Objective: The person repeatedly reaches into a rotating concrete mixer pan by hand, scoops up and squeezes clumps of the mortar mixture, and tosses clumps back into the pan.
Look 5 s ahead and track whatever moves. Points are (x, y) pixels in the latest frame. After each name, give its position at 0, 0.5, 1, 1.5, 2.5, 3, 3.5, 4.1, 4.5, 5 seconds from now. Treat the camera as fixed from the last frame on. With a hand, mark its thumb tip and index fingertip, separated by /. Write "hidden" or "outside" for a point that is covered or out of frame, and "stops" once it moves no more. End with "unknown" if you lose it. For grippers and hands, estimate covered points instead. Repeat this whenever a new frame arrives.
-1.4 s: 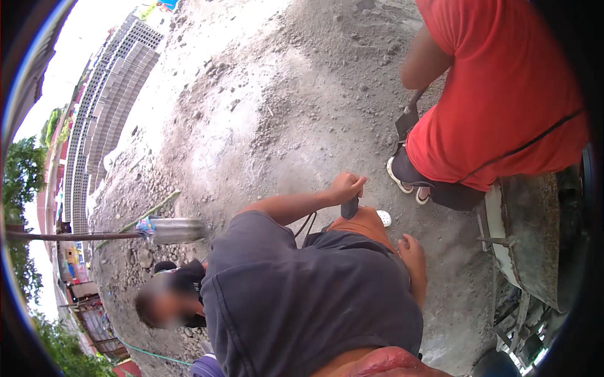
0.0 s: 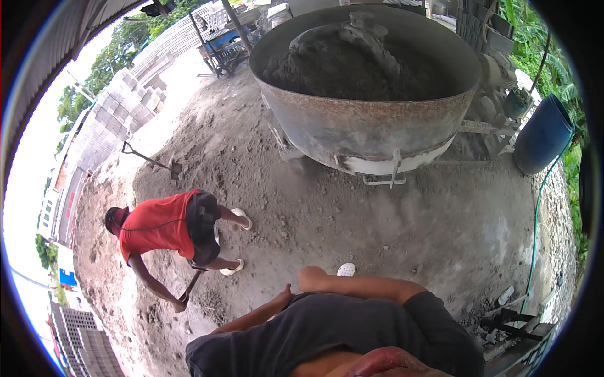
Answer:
left hand: (291, 282)/(300, 295) (295, 279)/(310, 292) (307, 281)/(312, 287) (311, 273)/(305, 284) (313, 259)/(314, 271) (333, 252)/(329, 256) (354, 217)/(357, 226) (549, 144)/(557, 153) (560, 104)/(556, 94) (537, 64)/(545, 61)
right hand: (300, 288)/(306, 284) (301, 283)/(306, 281) (307, 279)/(311, 278) (314, 274)/(314, 273) (319, 269)/(320, 267) (424, 256)/(424, 257) (388, 312)/(386, 313) (441, 276)/(440, 277) (477, 249)/(476, 251) (471, 221)/(470, 224)

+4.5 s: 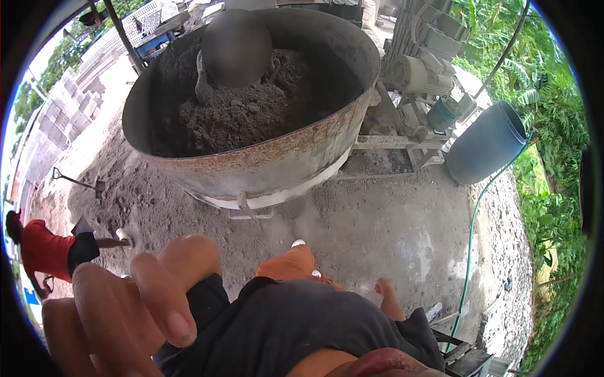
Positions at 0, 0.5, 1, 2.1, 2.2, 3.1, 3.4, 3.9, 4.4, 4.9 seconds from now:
left hand: (103, 371)/(106, 352) (264, 111)/(391, 57) (230, 43)/(286, 23) (231, 132)/(226, 132) (229, 126)/(223, 128) (230, 130)/(222, 138) (239, 134)/(224, 141) (236, 138)/(217, 142) (257, 142)/(247, 145) (277, 132)/(270, 130)
right hand: (376, 282)/(375, 284) (367, 254)/(366, 256) (396, 205)/(393, 208) (349, 68)/(350, 67) (353, 66)/(352, 65) (355, 68)/(354, 67) (355, 67)/(354, 67) (357, 67)/(353, 66) (352, 66)/(348, 70) (348, 77)/(349, 78)

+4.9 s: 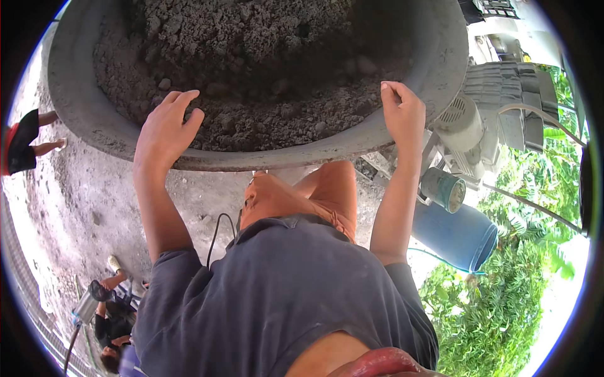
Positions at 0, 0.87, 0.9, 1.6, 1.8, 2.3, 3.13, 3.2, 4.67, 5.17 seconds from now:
rounded gray mortar lump: hidden (369, 65) (369, 65) (373, 42) (395, 25) (496, 18) (359, 95) (358, 96) (281, 39) hidden
rough gray mortar clump: hidden hidden hidden hidden hidden (404, 54) (208, 156) (197, 136) (238, 51) (336, 68)
left hand: (193, 111)/(193, 93) (354, 80)/(356, 72) (354, 82)/(355, 73) (347, 78)/(347, 68) (353, 80)/(350, 76) (392, 70)/(370, 66) (172, 110)/(180, 187) (155, 90)/(178, 166) (255, 5)/(295, 20) outside
right hand: (385, 87)/(385, 88) (382, 38)/(383, 35) (380, 42)/(380, 39) (384, 54)/(372, 36) (403, 38)/(391, 17) (489, 39)/(491, 2) (357, 115)/(355, 53) (359, 128)/(356, 67) (289, 31)/(275, 37) (373, 48)/(344, 42)

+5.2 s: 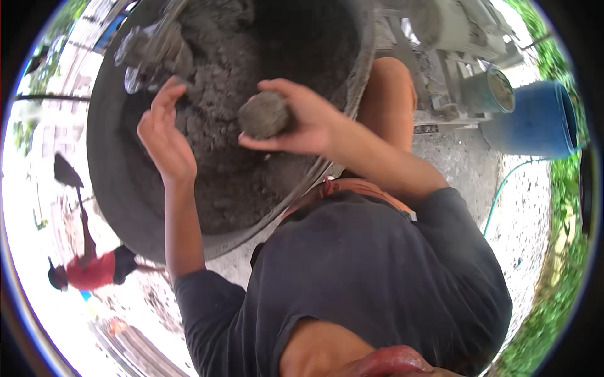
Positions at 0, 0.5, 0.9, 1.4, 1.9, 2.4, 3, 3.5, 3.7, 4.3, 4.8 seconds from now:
angular gray mortar lump: hidden (259, 132) (259, 126) (284, 139) (291, 127) (292, 125) (289, 130) (288, 135) (287, 130) (290, 141) (296, 142)
left hand: (144, 114)/(179, 85) (263, 138)/(258, 133) (281, 119)/(270, 122) (275, 141)/(287, 116) (233, 172)/(228, 172) (219, 177)/(217, 184) (194, 183)/(186, 187) (183, 192)/(178, 199) (183, 195)/(179, 202) (181, 194)/(177, 202) (184, 191)/(181, 197)

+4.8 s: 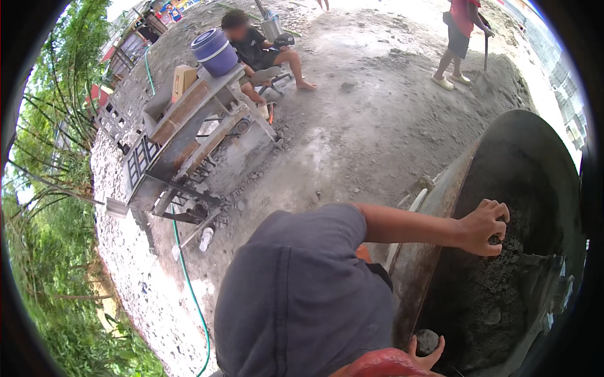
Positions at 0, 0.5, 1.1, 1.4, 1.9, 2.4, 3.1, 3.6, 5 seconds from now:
angular gray mortar lump: (426, 342) (431, 345) (424, 340) (441, 346) (457, 331) (467, 347) (465, 347) (469, 344) (446, 373)
small gray mortar clump: (495, 234) (492, 234) hidden hidden hidden hidden hidden (417, 281) (435, 283)
left hand: (496, 248)/(495, 238) (492, 245)/(494, 237) (463, 246)/(460, 239) (498, 266)/(506, 259) (461, 248)/(459, 243) (461, 257)/(446, 245) (408, 262)/(412, 273) (409, 279)/(414, 275) (454, 290)/(448, 282)
right hand: (413, 335)/(444, 336) (422, 341)/(450, 344) (410, 340)/(438, 343) (426, 350)/(457, 344) (447, 336)/(472, 327) (464, 352)/(487, 355) (461, 350)/(484, 354) (466, 346)/(489, 348) (434, 371)/(459, 369)

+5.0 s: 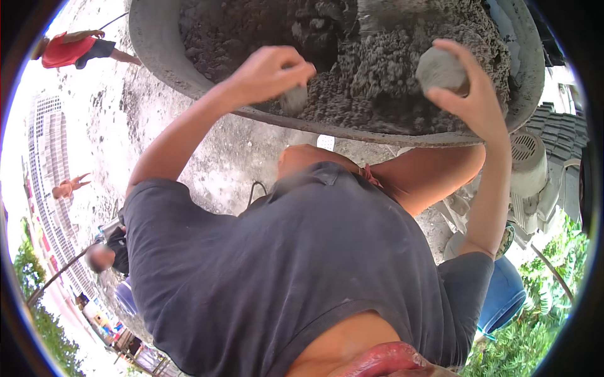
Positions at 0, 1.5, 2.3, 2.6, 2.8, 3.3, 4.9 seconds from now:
smooth oval gray lump: hidden hidden hidden hidden outside outside (442, 70)
left hand: (304, 68)/(296, 75) outside (238, 29)/(240, 30) (237, 40)/(237, 40) (235, 34)/(230, 38) (222, 49)/(218, 47) (131, 21)/(139, 7)
right hand: (432, 94)/(439, 48) (455, 375)/(469, 363) (414, 97)/(416, 76) (413, 97)/(419, 88) (410, 102)/(415, 95) (413, 103)/(417, 92) (440, 96)/(449, 65)

